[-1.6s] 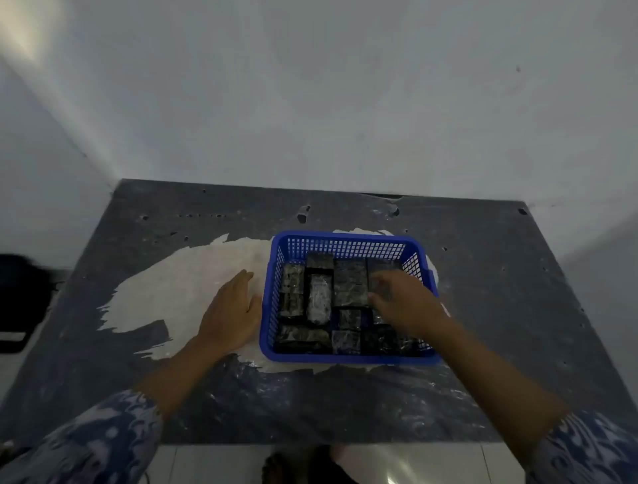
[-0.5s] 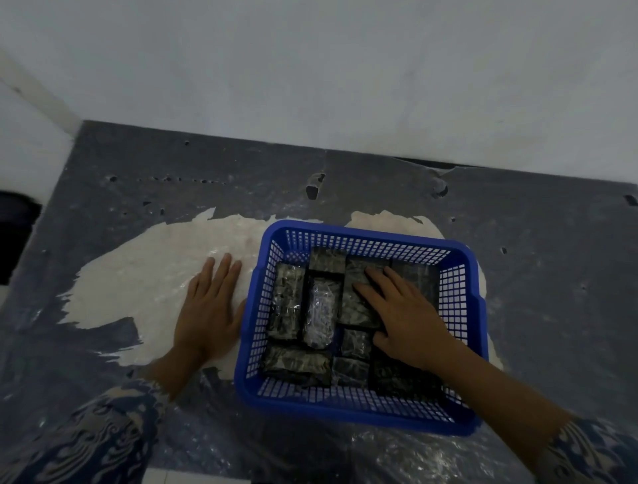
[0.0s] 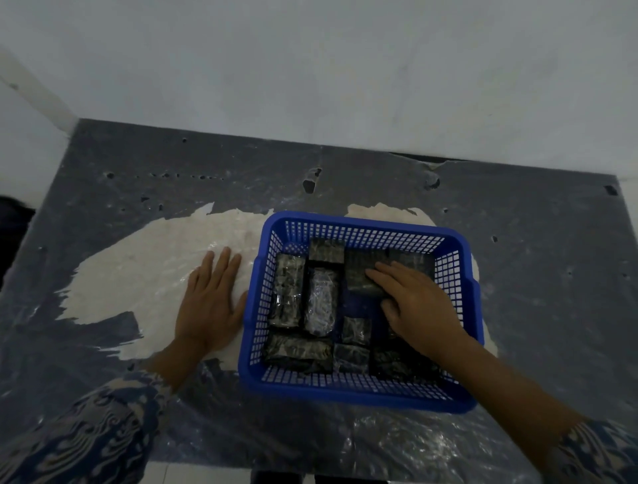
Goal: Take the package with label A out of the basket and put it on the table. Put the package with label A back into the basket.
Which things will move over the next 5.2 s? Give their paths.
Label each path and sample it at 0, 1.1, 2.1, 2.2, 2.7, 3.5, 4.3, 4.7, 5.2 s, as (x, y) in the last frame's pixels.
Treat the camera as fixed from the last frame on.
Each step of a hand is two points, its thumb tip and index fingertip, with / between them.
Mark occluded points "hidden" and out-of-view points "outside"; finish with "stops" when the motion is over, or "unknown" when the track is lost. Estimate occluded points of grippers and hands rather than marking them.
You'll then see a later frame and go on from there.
wide flat dark package labeled A: (368, 275) (523, 398) (514, 395) (514, 395) (514, 395) (514, 395) (514, 395) (506, 390) (596, 379)
small dark package labeled A: (356, 330) (356, 330) (350, 329) (351, 327) (366, 316) (511, 457) stops
left hand: (251, 295)/(233, 253) (243, 314)/(234, 269) (242, 304)/(233, 267) (242, 304)/(234, 267) (243, 306)/(234, 268) (249, 321)/(236, 278) (247, 321)/(232, 284) (244, 317)/(236, 272) (243, 313)/(234, 272)
right hand: (383, 300)/(371, 270) (539, 403)/(547, 402) (359, 315)/(371, 305) (349, 316)/(371, 306) (348, 314)/(361, 315) (520, 450)/(524, 444) (539, 416)/(563, 402) (519, 418)/(519, 349) (563, 422)/(636, 391)

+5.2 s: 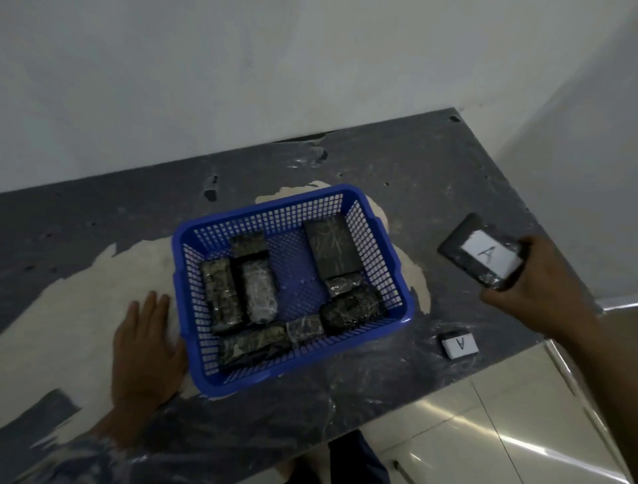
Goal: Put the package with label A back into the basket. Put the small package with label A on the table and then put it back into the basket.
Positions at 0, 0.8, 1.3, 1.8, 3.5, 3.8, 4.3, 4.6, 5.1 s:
wide flat dark package labeled A: (483, 252) (296, 249) (289, 251) (287, 258) (287, 263) stops
small dark package labeled A: (459, 344) (459, 344) (459, 344) (459, 344) (444, 334) (468, 324) (324, 291) (305, 300) (301, 302)
right hand: (478, 296)/(511, 249) (283, 277)/(320, 238) (275, 275)/(314, 246) (280, 279)/(313, 249) (427, 341)/(448, 319) (453, 323)/(461, 330) (327, 306)/(319, 274) (313, 312)/(305, 296) (303, 310)/(299, 297)

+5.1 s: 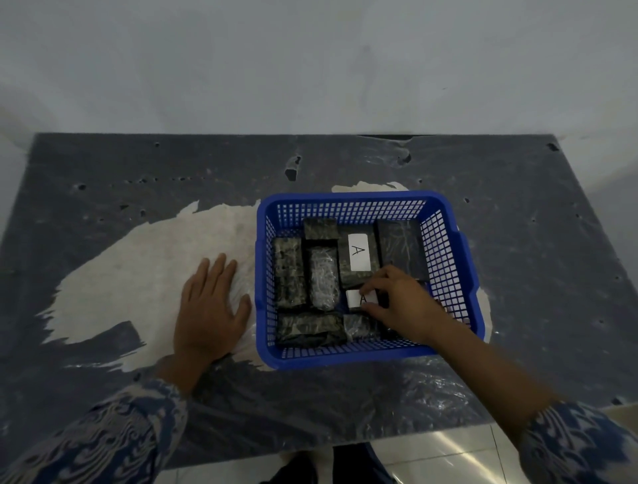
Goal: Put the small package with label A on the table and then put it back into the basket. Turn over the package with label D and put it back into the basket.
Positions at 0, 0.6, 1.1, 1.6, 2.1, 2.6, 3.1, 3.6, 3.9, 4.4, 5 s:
small dark package labeled D: (320, 230) (320, 230) (320, 227) (332, 224) (360, 232) (366, 236) (342, 217) (328, 228) (318, 223) stops
right hand: (363, 307)/(360, 292) (367, 273)/(360, 269) (305, 222)/(329, 226) (312, 219)/(336, 218) (377, 215)/(353, 222) (369, 226)/(359, 226) (340, 222)/(350, 210) (333, 224)/(343, 218) (325, 219)/(334, 227) (324, 224)/(336, 232) (321, 228)/(337, 237)

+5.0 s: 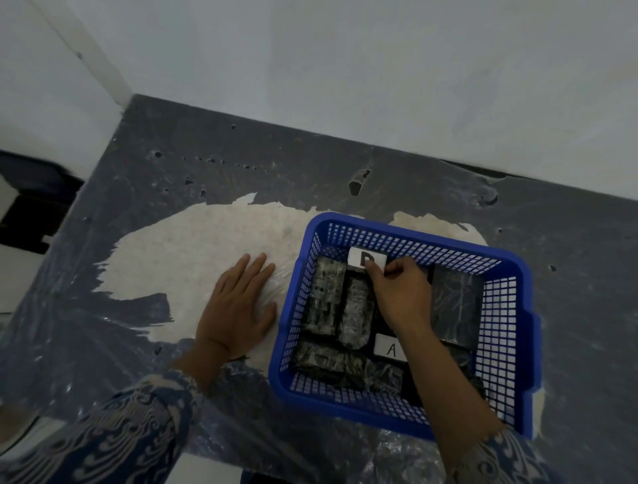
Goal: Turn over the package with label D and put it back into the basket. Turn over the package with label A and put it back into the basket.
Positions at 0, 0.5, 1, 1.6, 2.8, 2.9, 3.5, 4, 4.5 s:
long mottled package with white A label: (325, 296) (320, 297) (324, 303) (333, 292) (333, 297) (334, 300) (373, 286) (322, 299) (320, 299)
right hand: (370, 258)/(385, 272) (312, 290)/(321, 248) (314, 294)/(326, 257) (326, 325)/(328, 281) (304, 330)/(334, 303) (317, 325)/(350, 304) (415, 283)/(409, 258) (338, 260)/(329, 252) (329, 274)/(335, 252)

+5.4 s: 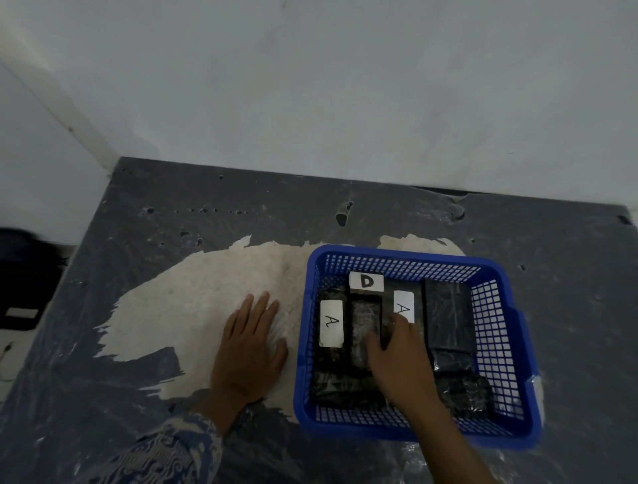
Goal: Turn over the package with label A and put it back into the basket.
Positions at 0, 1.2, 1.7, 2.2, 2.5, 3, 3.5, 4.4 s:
grey plastic-wrapped package labeled A: (365, 329) (392, 336) (411, 360) (402, 357) (393, 354) (367, 333) (366, 333) (376, 342)
right hand: (369, 330)/(384, 312) (398, 335)/(382, 319) (422, 326)/(383, 342) (394, 343)/(386, 326) (392, 326)/(381, 315) (370, 304)/(382, 318) (364, 333)/(375, 304) (364, 406)/(348, 370)

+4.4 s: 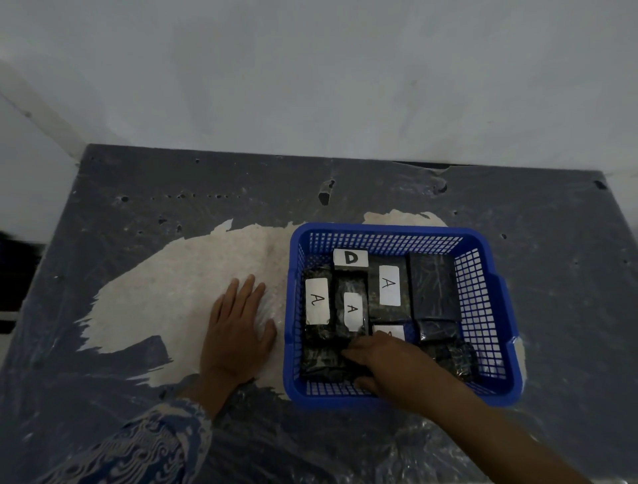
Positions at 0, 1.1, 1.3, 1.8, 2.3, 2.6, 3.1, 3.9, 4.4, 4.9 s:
long dark package with yellowish A label: (337, 363) (363, 315) (363, 317) (358, 357) (339, 364) stops
right hand: (354, 378)/(337, 345) (386, 316)/(362, 310) (372, 321)/(362, 311) (366, 365)/(360, 340) (350, 358)/(343, 342) (349, 353)/(353, 345) (351, 354)/(367, 344) (348, 349)/(354, 341) (446, 305)/(444, 313) (412, 278)/(442, 262)

